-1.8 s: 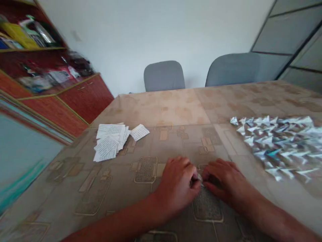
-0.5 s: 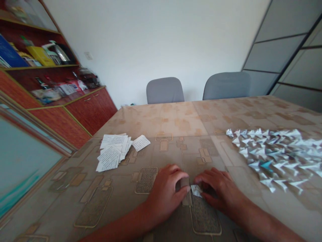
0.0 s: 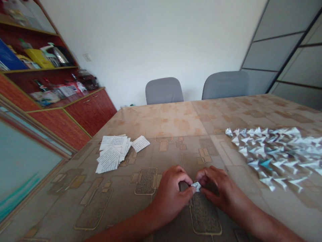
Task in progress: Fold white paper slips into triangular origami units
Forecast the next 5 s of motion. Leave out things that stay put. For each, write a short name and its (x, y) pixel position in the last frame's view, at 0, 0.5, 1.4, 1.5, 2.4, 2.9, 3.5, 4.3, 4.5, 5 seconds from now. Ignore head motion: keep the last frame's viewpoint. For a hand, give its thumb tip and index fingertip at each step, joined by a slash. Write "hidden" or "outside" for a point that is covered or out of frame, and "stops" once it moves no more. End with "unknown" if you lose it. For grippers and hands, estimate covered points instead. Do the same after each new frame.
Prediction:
folded white printed paper slip: (196, 186) (195, 185) (195, 186) (195, 187) (192, 180) (197, 186) (196, 189) (196, 192) (197, 193) (196, 189)
left hand: (193, 187)/(193, 189) (195, 187)/(194, 190) (193, 181)/(191, 186) (194, 182)/(192, 187) (193, 183)/(189, 189) (194, 186)/(195, 191) (196, 187)/(195, 190) (198, 181)/(194, 189) (199, 187)/(195, 190) (196, 187)/(195, 189)
right hand: (204, 187)/(198, 187) (199, 187)/(202, 197) (199, 184)/(205, 195) (199, 185)/(206, 196) (199, 184)/(199, 185) (200, 185)/(201, 191) (202, 186)/(202, 195) (203, 190)/(198, 198) (201, 189)/(199, 198) (199, 188)/(197, 192)

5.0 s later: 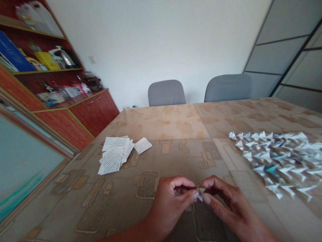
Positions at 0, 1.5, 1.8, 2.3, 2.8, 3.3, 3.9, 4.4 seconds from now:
folded white printed paper slip: (200, 194) (202, 194) (199, 196) (196, 184) (199, 188) (199, 187) (199, 190) (200, 190)
left hand: (200, 192)/(199, 194) (199, 192)/(200, 196) (197, 191)/(197, 196) (198, 187)/(196, 190) (200, 190)/(198, 190) (196, 190)/(198, 200) (195, 190)/(194, 200) (197, 188)/(196, 195)
right hand: (203, 193)/(201, 197) (202, 188)/(205, 199) (200, 189)/(207, 202) (200, 187)/(204, 197) (201, 184)/(205, 197) (202, 186)/(204, 196) (202, 183)/(207, 200) (204, 183)/(208, 195)

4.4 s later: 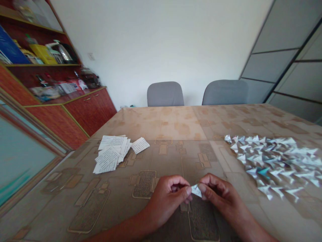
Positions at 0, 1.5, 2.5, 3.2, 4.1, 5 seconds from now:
left hand: (193, 188)/(192, 195) (194, 188)/(194, 193) (197, 192)/(194, 188) (197, 195)/(193, 189) (195, 192)/(194, 187) (195, 191)/(189, 192)
right hand: (200, 184)/(203, 196) (201, 187)/(197, 184) (201, 184)/(199, 190) (203, 185)/(198, 190) (201, 186)/(200, 195) (200, 188)/(197, 195)

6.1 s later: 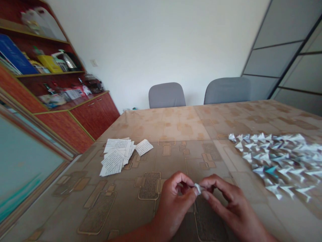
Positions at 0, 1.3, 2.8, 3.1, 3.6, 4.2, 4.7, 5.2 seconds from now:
folded white printed paper slip: (198, 190) (201, 194) (205, 197) (205, 197) (202, 191) (198, 187) (200, 190) (202, 189)
left hand: (198, 188)/(194, 191) (199, 190)/(199, 193) (204, 199)/(209, 190) (203, 196)/(208, 189) (200, 189)/(204, 183) (197, 186)/(193, 179) (197, 190)/(195, 188) (200, 186)/(201, 190)
right hand: (204, 193)/(201, 194) (204, 189)/(208, 200) (209, 190)/(204, 199) (208, 190)/(207, 202) (206, 183)/(209, 198) (201, 186)/(201, 189) (203, 184)/(206, 195) (203, 184)/(205, 194)

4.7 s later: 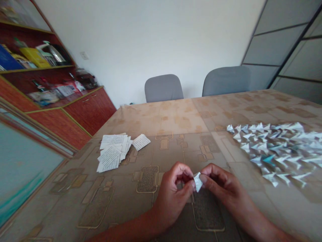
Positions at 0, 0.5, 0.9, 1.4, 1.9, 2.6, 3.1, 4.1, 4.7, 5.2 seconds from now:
left hand: (195, 181)/(192, 180) (198, 178)/(198, 181) (197, 174)/(194, 177) (199, 177)/(197, 182) (199, 176)/(197, 181) (199, 177)/(199, 184) (197, 179)/(201, 187) (200, 181)/(198, 182) (196, 177)/(194, 177) (200, 180)/(197, 176)
right hand: (200, 176)/(203, 186) (200, 176)/(202, 185) (200, 179)/(195, 183) (201, 178)/(197, 183) (204, 177)/(200, 180) (204, 179)/(205, 182) (203, 181)/(204, 187) (202, 180)/(203, 185) (199, 180)/(199, 186) (199, 181)/(202, 189)

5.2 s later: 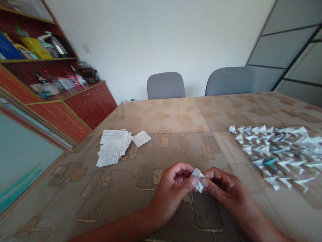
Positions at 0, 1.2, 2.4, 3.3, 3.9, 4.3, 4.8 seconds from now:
folded white printed paper slip: (198, 179) (198, 178) (204, 186) (205, 186) (201, 187) (200, 189) (199, 187)
left hand: (201, 180)/(197, 176) (193, 179)/(195, 175) (200, 187)/(202, 176) (201, 189)/(201, 180) (198, 183)/(200, 185) (194, 184)/(199, 186) (194, 182)/(198, 184)
right hand: (200, 180)/(202, 189) (204, 187)/(201, 179) (209, 185)/(201, 181) (208, 184)/(203, 186) (207, 186)/(201, 184) (205, 185)/(201, 187) (204, 182)/(200, 187)

